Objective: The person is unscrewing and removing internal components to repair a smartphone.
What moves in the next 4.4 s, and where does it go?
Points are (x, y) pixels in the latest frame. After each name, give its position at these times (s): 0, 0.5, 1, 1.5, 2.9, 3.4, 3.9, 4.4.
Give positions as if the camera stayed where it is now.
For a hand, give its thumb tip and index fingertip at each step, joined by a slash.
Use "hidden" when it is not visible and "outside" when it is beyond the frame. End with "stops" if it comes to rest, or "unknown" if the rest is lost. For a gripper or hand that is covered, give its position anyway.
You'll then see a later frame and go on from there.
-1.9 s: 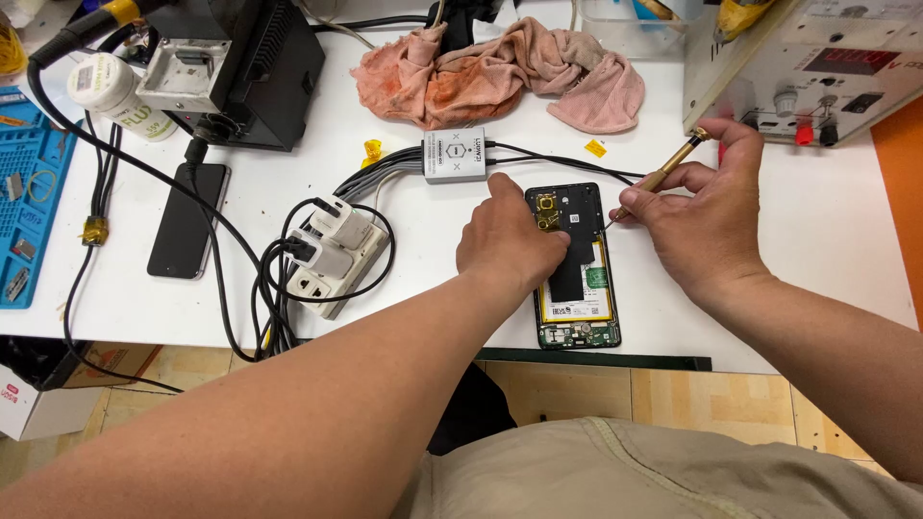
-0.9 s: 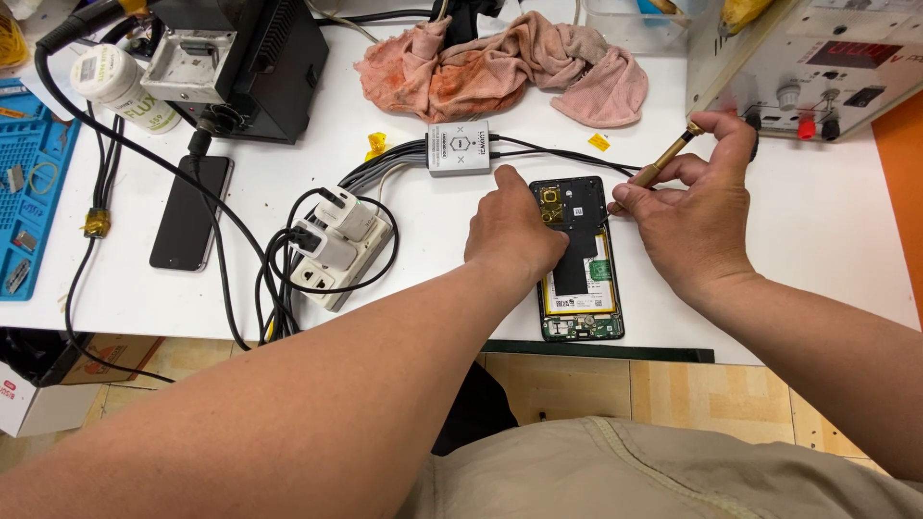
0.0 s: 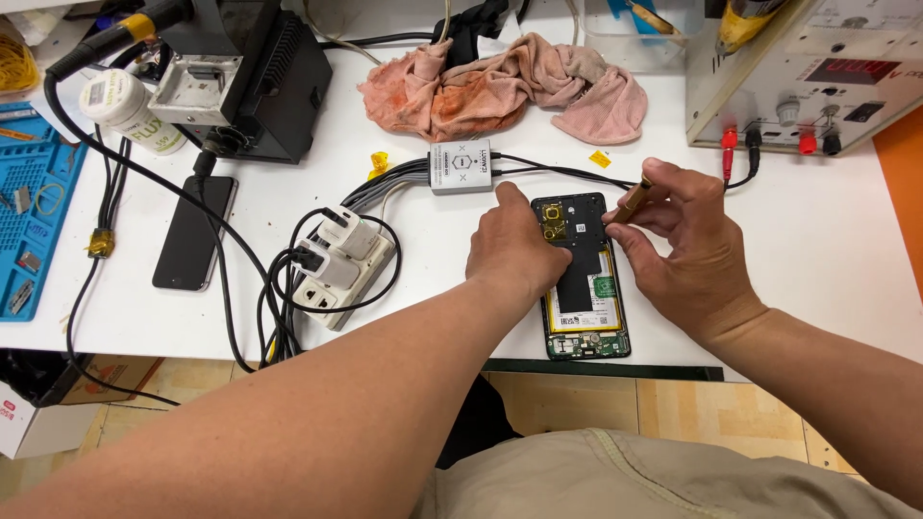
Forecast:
gold precision screwdriver: (632, 202) (644, 195) (637, 190) (630, 191) (618, 201) (612, 218) (621, 227) (624, 223)
left hand: (571, 262)/(516, 211) (569, 264)/(516, 212) (572, 264)/(514, 210) (570, 263)/(516, 211) (560, 216)/(574, 200) (574, 227)/(583, 225) (571, 236)/(582, 240) (566, 235)/(581, 239)
right hand: (615, 230)/(651, 172) (622, 216)/(667, 164) (620, 212)/(655, 158) (613, 215)/(642, 164) (593, 235)/(628, 163) (594, 235)/(623, 185) (599, 241)/(634, 196) (606, 237)/(638, 191)

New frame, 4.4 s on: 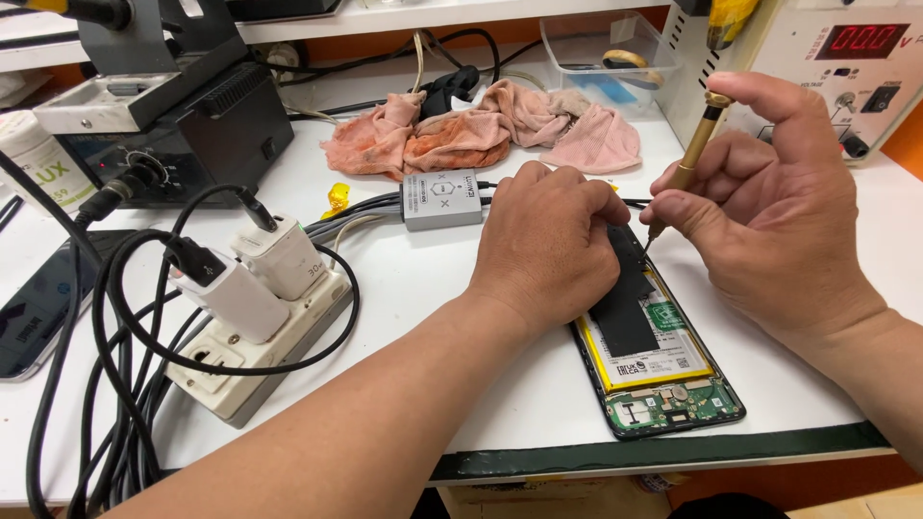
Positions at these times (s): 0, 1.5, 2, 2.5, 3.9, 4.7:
gold precision screwdriver: (688, 161) (711, 163) (879, 130) (842, 152) (653, 181) (650, 178)
tiny screw: hidden (650, 251) (701, 249) (707, 260) hidden hidden
left hand: (595, 221)/(615, 230) (641, 259)/(627, 246) (695, 254)/(680, 248) (699, 268)/(700, 255) (550, 241)/(564, 207) (544, 245)/(563, 214)
right hand: (660, 200)/(706, 91) (689, 185)/(751, 86) (855, 135)/outside (822, 148)/(915, 103) (622, 216)/(674, 110) (618, 218)/(675, 115)

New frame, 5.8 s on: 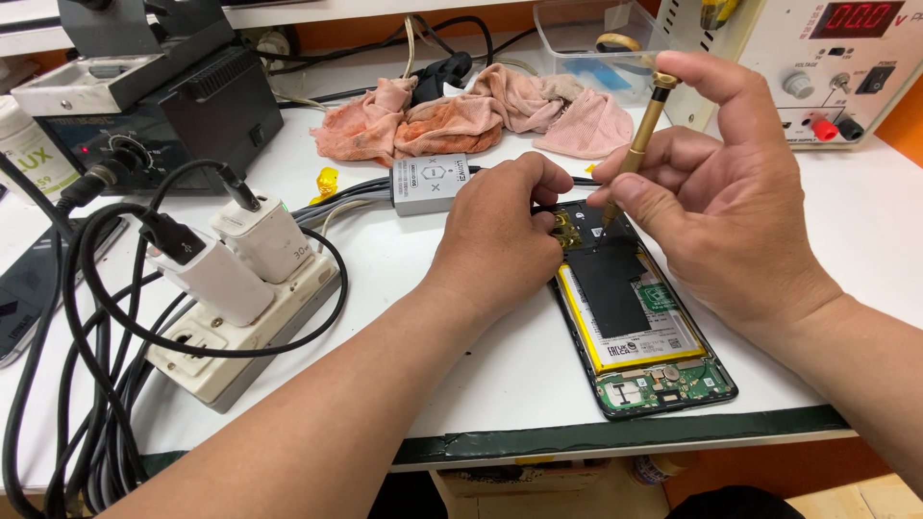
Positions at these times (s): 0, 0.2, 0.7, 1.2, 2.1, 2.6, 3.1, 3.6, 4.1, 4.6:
gold precision screwdriver: (636, 150) (640, 149) (640, 151) (642, 147) (667, 141) (882, 117) (868, 126) (886, 130) (855, 118) (611, 161)
tiny screw: hidden hidden hidden hidden (604, 236) (682, 205) (688, 235) (700, 235) (700, 235) hidden
left hand: (540, 225)/(559, 195) (541, 225)/(560, 195) (541, 225)/(563, 196) (543, 224)/(562, 195) (610, 256)/(593, 239) (680, 215)/(658, 208) (684, 242)/(696, 229) (550, 168)/(571, 150) (509, 228)/(523, 176) (534, 242)/(533, 181)
right hand: (619, 185)/(652, 74) (622, 187)/(657, 73) (612, 194)/(659, 73) (615, 191)/(660, 69) (655, 162)/(709, 60) (906, 93)/(898, 110) (857, 134)/outside (871, 123)/(877, 130) (842, 123)/(834, 130) (593, 174)/(638, 79)

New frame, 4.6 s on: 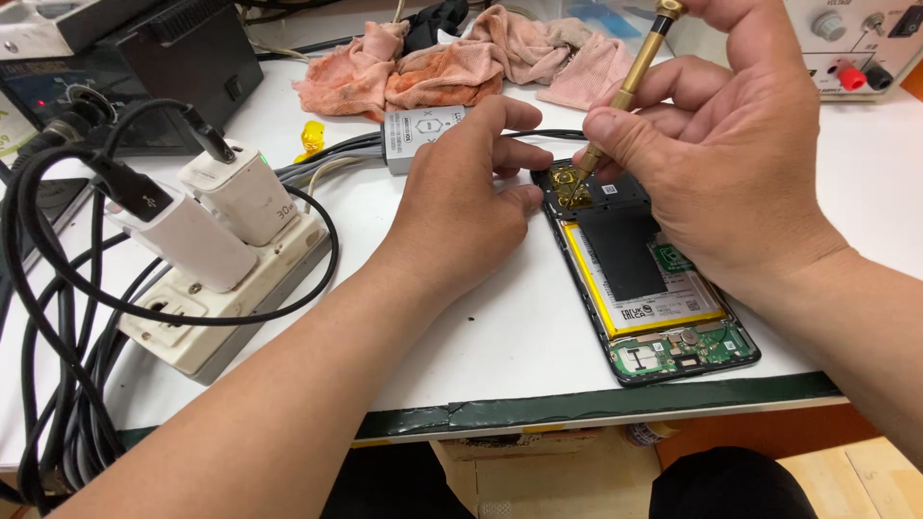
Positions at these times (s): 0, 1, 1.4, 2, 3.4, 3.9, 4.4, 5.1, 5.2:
gold precision screwdriver: (625, 98) (595, 107) (588, 104) (594, 95) (608, 96) (605, 94) (605, 95) (634, 75) (636, 75)
left hand: (536, 197)/(535, 128) (542, 196)/(539, 130) (546, 198)/(539, 134) (547, 197)/(543, 137) (545, 197)/(547, 137) (547, 197)/(549, 139) (547, 198)/(548, 140) (572, 210)/(558, 191) (570, 206)/(560, 195)
right hand: (604, 114)/outside (575, 139)/(620, 13) (574, 142)/(605, 4) (582, 128)/outside (580, 147)/outside (574, 153)/outside (581, 154)/outside (606, 112)/outside (605, 117)/outside

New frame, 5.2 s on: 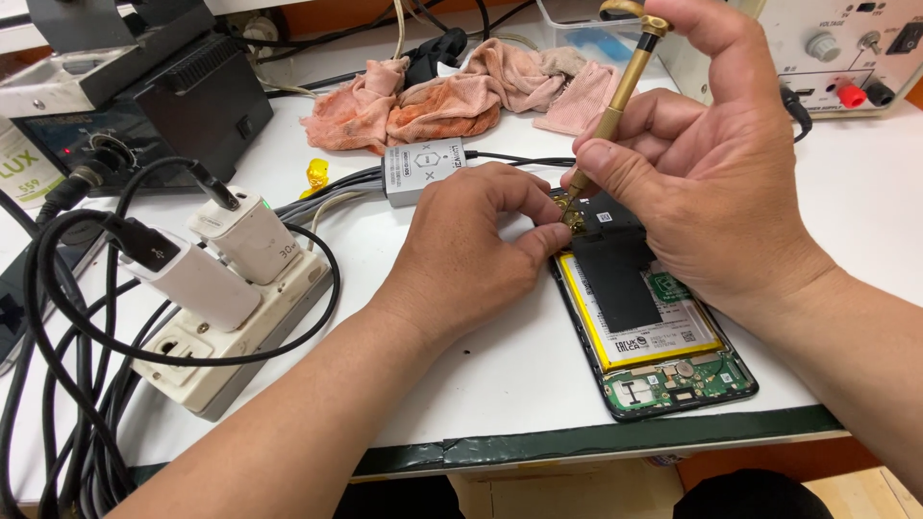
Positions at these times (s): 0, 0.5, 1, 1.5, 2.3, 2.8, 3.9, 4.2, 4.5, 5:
gold precision screwdriver: (613, 114) (906, 75) (854, 92) (850, 82) (681, 99) (675, 101) (668, 113) (675, 108) stops
tiny screw: (564, 221) (728, 186) (739, 217) (741, 225) stops
left hand: (561, 236)/(551, 225) (681, 177)/(696, 186) (689, 206)/(718, 211) (554, 153)/(562, 137) (600, 247)/(554, 168) (604, 248)/(558, 172) (590, 220)/(557, 166) (569, 210)/(557, 166) (565, 203)/(556, 165) (546, 183)/(552, 163)
right hand: (587, 153)/(645, 14) (914, 61)/(903, 71) (849, 98)/outside (834, 80)/(840, 78) (665, 122)/(733, 30) (652, 127)/(712, 11) (630, 145)/(704, 24) (655, 134)/(708, 14) (654, 126)/(708, 8) (652, 135)/(710, 8)

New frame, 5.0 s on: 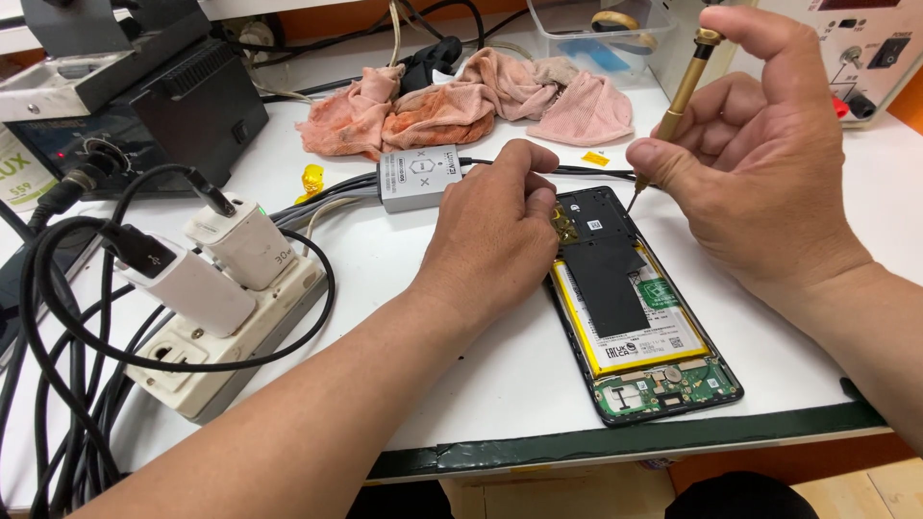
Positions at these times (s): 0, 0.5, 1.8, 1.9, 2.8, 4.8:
gold precision screwdriver: (672, 117) (669, 119) (668, 119) (668, 119) (764, 98) hidden
left hand: (542, 192)/(548, 173) (540, 182)/(542, 171) (529, 178)/(537, 171) (529, 179)/(540, 168) (644, 201)/(643, 207) (538, 193)/(546, 191)
right hand: (646, 147)/(701, 26) (648, 150)/(694, 28) (644, 152)/(688, 34) (641, 153)/(689, 32) (758, 97)/(846, 16) unknown

